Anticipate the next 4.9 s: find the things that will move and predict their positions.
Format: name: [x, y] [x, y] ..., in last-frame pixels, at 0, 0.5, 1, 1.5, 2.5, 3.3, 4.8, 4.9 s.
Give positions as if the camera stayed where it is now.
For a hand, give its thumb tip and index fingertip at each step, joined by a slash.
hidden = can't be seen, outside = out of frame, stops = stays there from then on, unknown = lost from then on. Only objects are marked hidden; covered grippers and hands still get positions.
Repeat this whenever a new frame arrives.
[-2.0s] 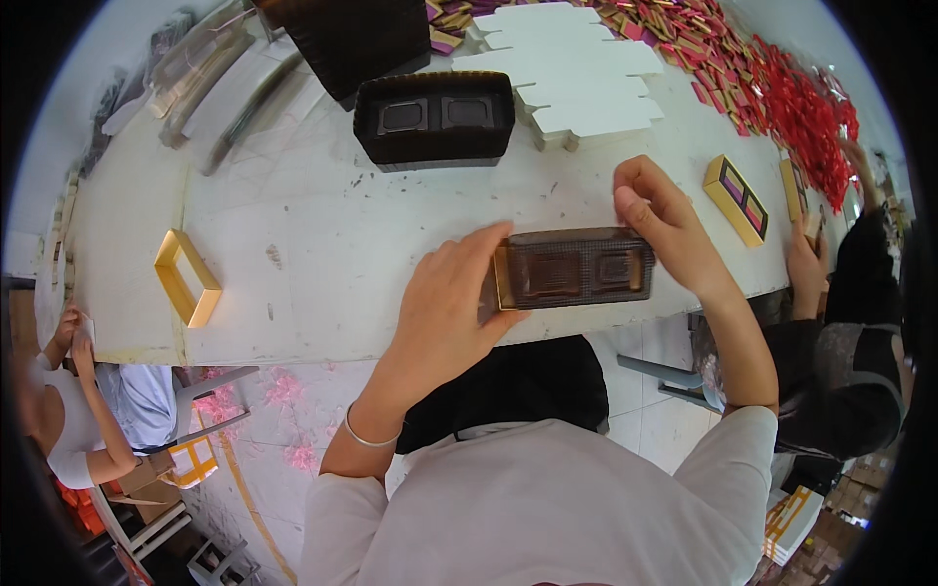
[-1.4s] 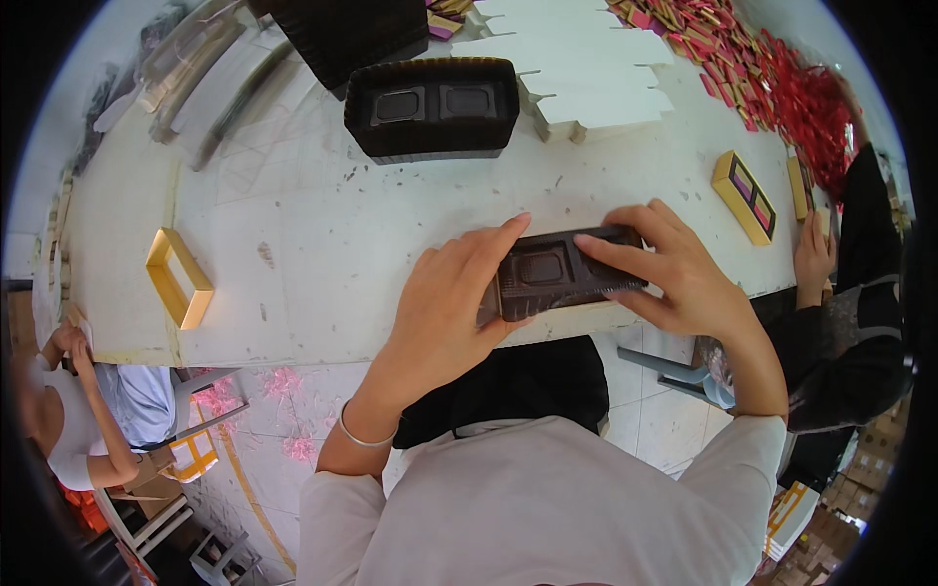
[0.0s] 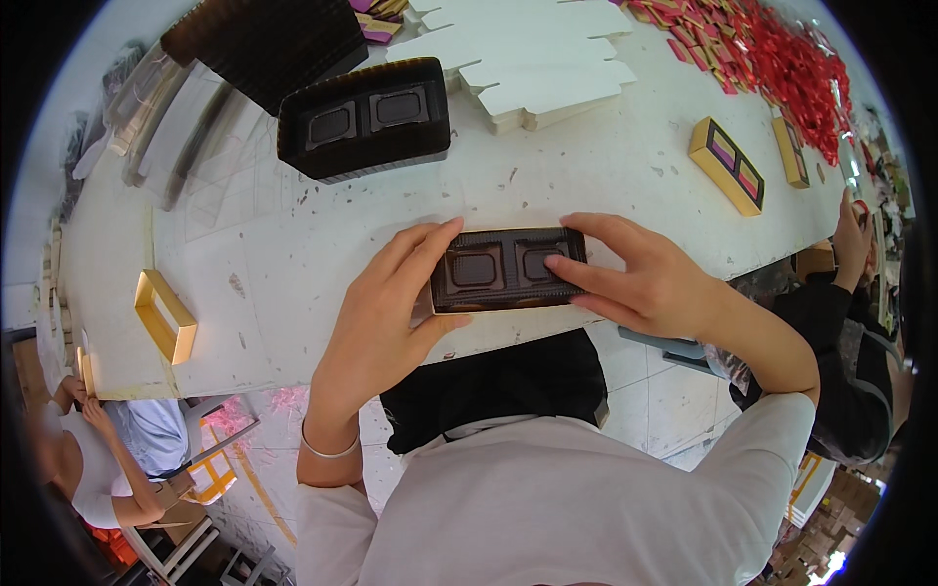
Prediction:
gold cardboard box: [507, 272] [504, 274] [531, 262] [537, 260] [542, 263] [555, 247] [565, 253] [567, 251]
brown plastic insert tray: [509, 268] [504, 270] [530, 257] [533, 253] [545, 257] [557, 242] [569, 251] [573, 249]
purple and gold wrapped chocolate: hidden hidden hidden hidden [515, 262] [523, 255] [538, 260] [540, 257]
pink and gold wrapped chocolate: hidden hidden hidden hidden hidden [640, 91] [589, 244] [592, 241]
left hand: [458, 318]/[459, 223] [464, 321]/[456, 232] [505, 320]/[493, 237] [506, 324]/[510, 251] [511, 306]/[505, 218] [510, 309]/[498, 224] [517, 306]/[510, 217] [519, 305]/[511, 215]
right hand: [579, 315]/[553, 261] [560, 344]/[552, 256] [571, 122]/[554, 76] outside [531, 272]/[526, 270] [648, 113]/[637, 92] [581, 264]/[581, 257] [586, 259]/[583, 250]

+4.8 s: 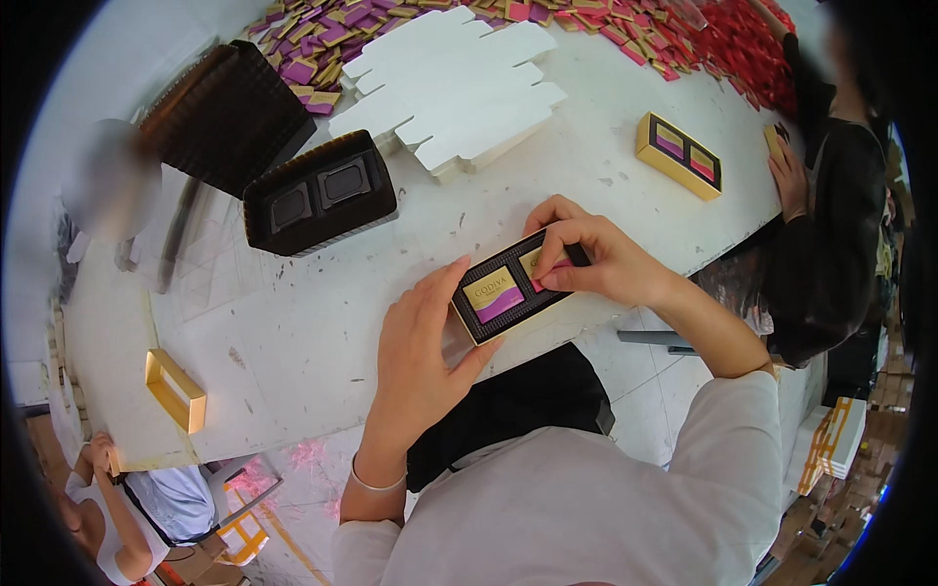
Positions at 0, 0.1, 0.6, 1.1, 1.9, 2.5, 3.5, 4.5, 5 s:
gold cardboard box: [520, 283] [523, 279] [656, 177] [662, 146] stops
brown plastic insert tray: [520, 281] [523, 278] [660, 173] [667, 141] stops
gold cardboard box: [176, 390] [176, 390] [176, 390] [237, 360] [475, 307] [510, 299] [493, 308] [528, 283] [531, 301]
brown plastic insert tray: hidden hidden hidden hidden [504, 239] [505, 296] [493, 305] [529, 281] [531, 297]
purple and gold wrapped chocolate: [494, 294] [496, 291] [650, 179] [651, 133] stops
pink and gold wrapped chocolate: [545, 268] [546, 264] [629, 197] [686, 150] stops
left hand: [491, 338]/[465, 258] [493, 337]/[465, 256] [343, 365]/[253, 324] [266, 403]/[211, 371] [456, 347]/[409, 262] [482, 347]/[455, 267] [478, 357]/[447, 262] [514, 342]/[475, 258] [511, 352]/[470, 271]
right hand: [544, 287]/[542, 280] [547, 282]/[543, 273] [676, 207]/[676, 170] [501, 176]/[478, 141] [549, 149]/[568, 181] [567, 314]/[524, 256] [557, 347]/[531, 283] [569, 13]/[572, 8] outside

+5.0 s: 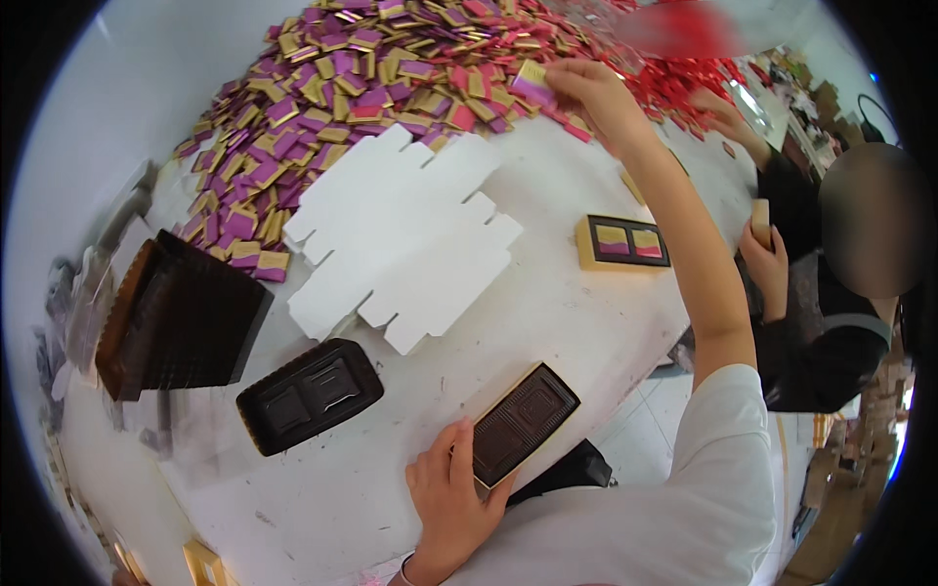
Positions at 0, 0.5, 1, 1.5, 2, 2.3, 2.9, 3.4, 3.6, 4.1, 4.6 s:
gold cardboard box: [522, 425] [498, 423] [480, 426] [507, 452] [498, 447] [490, 441] [517, 417] [620, 311] [648, 262] stops
brown plastic insert tray: [522, 423] [504, 422] [483, 427] [510, 450] [500, 447] [493, 440] [521, 420] [625, 313] [656, 261] stops
purple and gold wrapped chocolate: [533, 84] [523, 207] [502, 358] [480, 473] [470, 468] [467, 458] [494, 434] [598, 312] [635, 249] stops
pink and gold wrapped chocolate: hidden hidden hidden hidden hidden [580, 151] [543, 411] [645, 310] [673, 268] stops
gold cardboard box: [205, 565] [205, 565] [205, 565] [205, 565] [205, 565] [205, 565] [205, 565] [205, 565] [205, 565] [199, 540] [465, 426]
short stack of dark plastic trays: [311, 396] [311, 396] [311, 396] [311, 396] [311, 396] [311, 396] [311, 396] [311, 396] [311, 396] [303, 378] [359, 421]
left hand: [511, 467]/[463, 415] [499, 459]/[449, 408] [491, 474]/[434, 416] [489, 497]/[457, 438] [490, 487]/[443, 434] [486, 475]/[440, 432] [503, 454]/[471, 402] [426, 524]/[327, 492] [247, 549]/[174, 545] [224, 542]/[206, 531] [513, 451]/[513, 431]
right hand: [547, 81]/[533, 81] [483, 458]/[477, 446] [473, 492]/[466, 457] [598, 127]/[595, 115] [544, 121]/[543, 108] [557, 172]/[553, 145] [540, 409]/[536, 401] [620, 336]/[634, 299] [645, 279]/[668, 238] [363, 380]/[366, 370] [358, 383]/[374, 353]

